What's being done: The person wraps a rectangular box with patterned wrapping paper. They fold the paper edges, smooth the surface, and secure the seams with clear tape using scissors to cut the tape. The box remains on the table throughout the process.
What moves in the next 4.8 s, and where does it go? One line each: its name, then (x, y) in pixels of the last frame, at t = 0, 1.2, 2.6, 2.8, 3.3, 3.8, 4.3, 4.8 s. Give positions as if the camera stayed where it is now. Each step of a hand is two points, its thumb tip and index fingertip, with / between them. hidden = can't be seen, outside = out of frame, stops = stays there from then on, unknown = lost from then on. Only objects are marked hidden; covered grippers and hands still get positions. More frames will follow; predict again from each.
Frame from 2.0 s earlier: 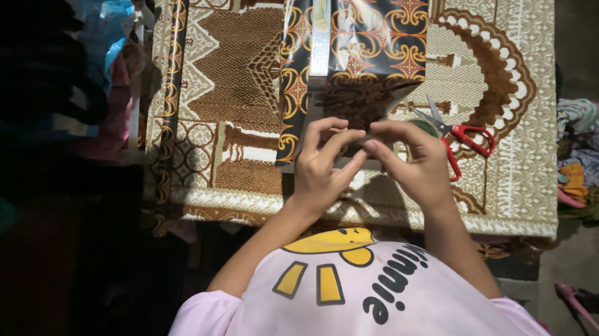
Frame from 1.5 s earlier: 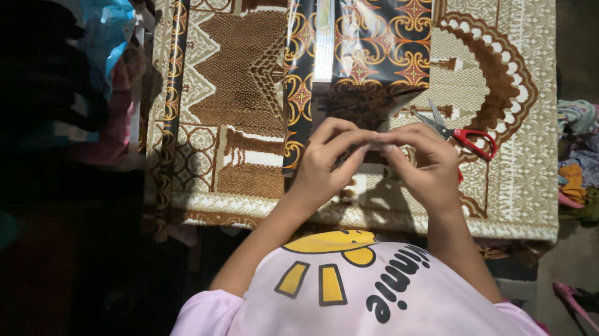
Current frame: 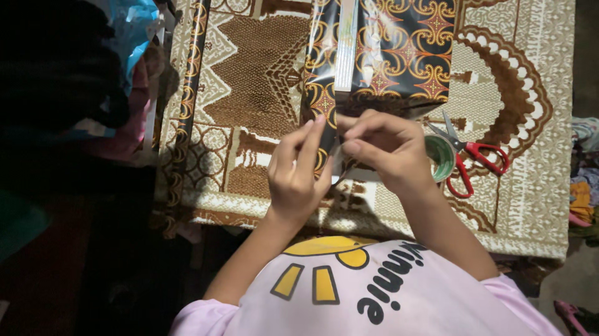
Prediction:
small piece of clear tape: (341, 143) (322, 135) (324, 144) (321, 152) (319, 152) (322, 149) (310, 142) (316, 142)
left hand: (331, 149)/(321, 113) (316, 159)/(303, 133) (325, 108)/(300, 73) (323, 110)/(301, 71) (304, 124)/(297, 83) (292, 128)/(297, 87) (303, 131)/(297, 97) (323, 148)/(315, 122)
right hand: (351, 147)/(353, 138) (336, 128)/(336, 118) (331, 149)/(333, 141) (329, 155)/(330, 148) (327, 156)/(327, 148) (330, 154)/(331, 146) (316, 147)/(317, 139) (326, 148)/(328, 139)

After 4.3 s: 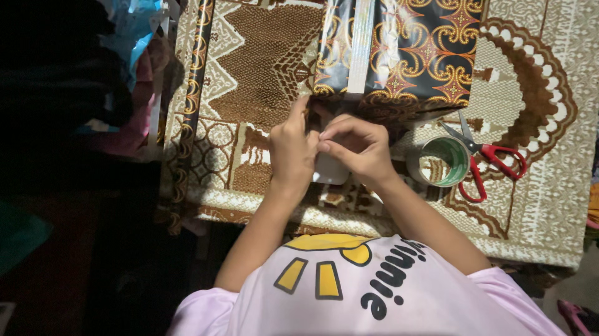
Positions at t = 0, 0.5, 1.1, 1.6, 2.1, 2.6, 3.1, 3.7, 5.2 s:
small piece of clear tape: (318, 142) (325, 143) (379, 149) (372, 137) (370, 133) (340, 148) (342, 149) (387, 124) (355, 130)
left hand: (311, 129)/(306, 94) (331, 148)/(324, 121) (338, 158)/(328, 132) (355, 153)/(334, 121) (365, 157)/(345, 129) (381, 158)/(376, 148) (398, 159)/(396, 137) (406, 157)/(400, 136) (362, 145)/(356, 144)
right hand: (325, 147)/(326, 139) (335, 149)/(338, 140) (384, 146)/(394, 141) (387, 135)/(388, 124) (381, 137)/(386, 127) (353, 151)/(353, 138) (356, 153)/(357, 140) (401, 126)/(406, 117) (359, 130)/(370, 126)

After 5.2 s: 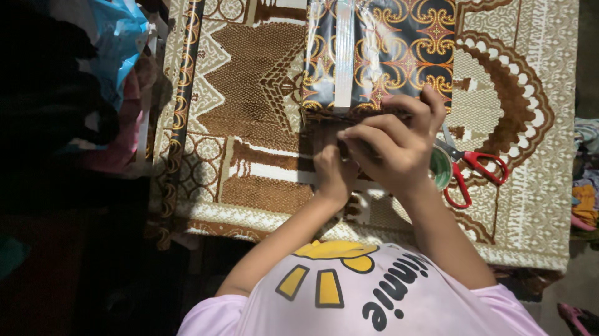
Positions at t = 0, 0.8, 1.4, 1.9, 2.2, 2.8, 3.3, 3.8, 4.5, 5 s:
small piece of clear tape: (340, 135) (332, 128) (329, 128) hidden hidden hidden hidden hidden hidden hidden
left hand: (352, 152)/(346, 151) (363, 142)/(345, 127) (361, 141)/(338, 122) (364, 140)/(342, 119) (361, 135)/(347, 123) (364, 140)/(333, 119) (367, 148)/(350, 125) (357, 139)/(326, 116) (354, 157)/(326, 120) (358, 158)/(333, 118)
right hand: (344, 136)/(354, 132) (336, 127)/(348, 126) (336, 131)/(343, 127) (339, 127)/(347, 121) (339, 126)/(345, 122) (346, 127)/(357, 109) (355, 128)/(367, 112) (357, 122)/(378, 101) (369, 126)/(382, 105) (351, 117)/(357, 97)

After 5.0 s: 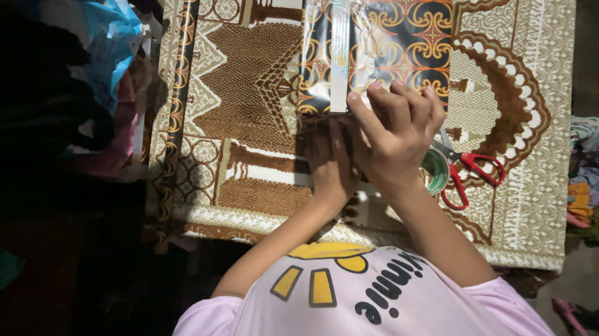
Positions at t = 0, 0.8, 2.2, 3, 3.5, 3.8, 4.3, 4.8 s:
left hand: (357, 159)/(330, 120) (363, 170)/(341, 125) (345, 179)/(337, 169) (337, 177)/(343, 142) (337, 185)/(335, 165) (342, 182)/(343, 143) (341, 181)/(332, 145) (342, 177)/(335, 137)
right hand: (349, 119)/(353, 98) (343, 125)/(353, 104) (350, 171)/(345, 148) (358, 180)/(355, 150) (356, 193)/(346, 162) (349, 191)/(345, 168) (343, 169)/(351, 170) (348, 173)/(357, 178)

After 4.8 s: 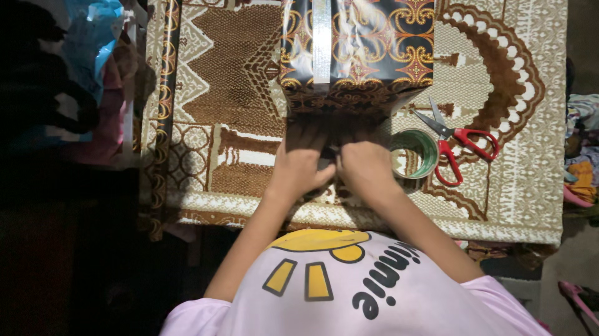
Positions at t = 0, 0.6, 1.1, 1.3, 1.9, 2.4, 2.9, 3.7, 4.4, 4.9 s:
box wrapped in black and gold patterned paper: (356, 56) (354, 53) (354, 58) (353, 62) (344, 37) stops
tape roll with green core: (413, 154) (413, 154) (413, 154) (413, 154) (415, 150) (419, 150) (406, 145) (405, 138) (412, 135) (413, 157)
red-handled scissors: (449, 134) (449, 134) (449, 134) (449, 134) (449, 134) (449, 134) (449, 134) (449, 134) (440, 130) (425, 146)
left hand: (335, 162)/(327, 121) (326, 148)/(318, 157) (324, 162)/(322, 169) (324, 162)/(321, 169) (369, 159)/(365, 148) (372, 156)/(369, 148) (391, 142)/(394, 131) (394, 137)/(396, 124) (387, 138)/(393, 128) (387, 144)/(392, 132)
right hand: (342, 158)/(351, 163) (346, 149)/(354, 157) (351, 155)/(352, 131) (350, 163)/(350, 167) (437, 151)/(435, 127) (412, 144)/(420, 118) (414, 132)/(412, 120) (412, 130)/(413, 119) (428, 158)/(439, 126) (419, 167)/(427, 134)

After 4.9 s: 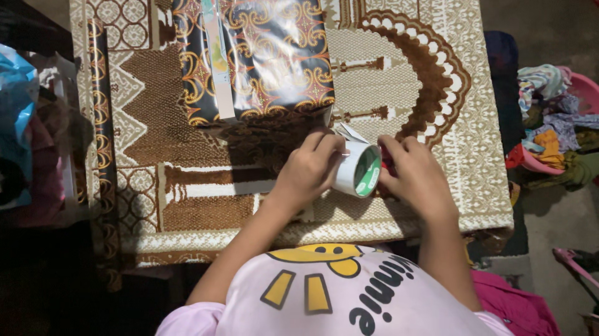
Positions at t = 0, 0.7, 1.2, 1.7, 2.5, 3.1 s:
red-handled scissors: (376, 153) (366, 123) (376, 120) (381, 113) (383, 165) (385, 161)
left hand: (340, 157)/(340, 145) (329, 150)/(329, 147) (323, 156)/(325, 152) (328, 158)/(325, 149) (334, 159)/(321, 144) (339, 166)/(328, 143)
right hand: (382, 171)/(384, 138) (368, 147)/(371, 110) (374, 145)/(383, 108) (377, 138)/(392, 106) (394, 186)/(385, 144) (397, 184)/(388, 141)

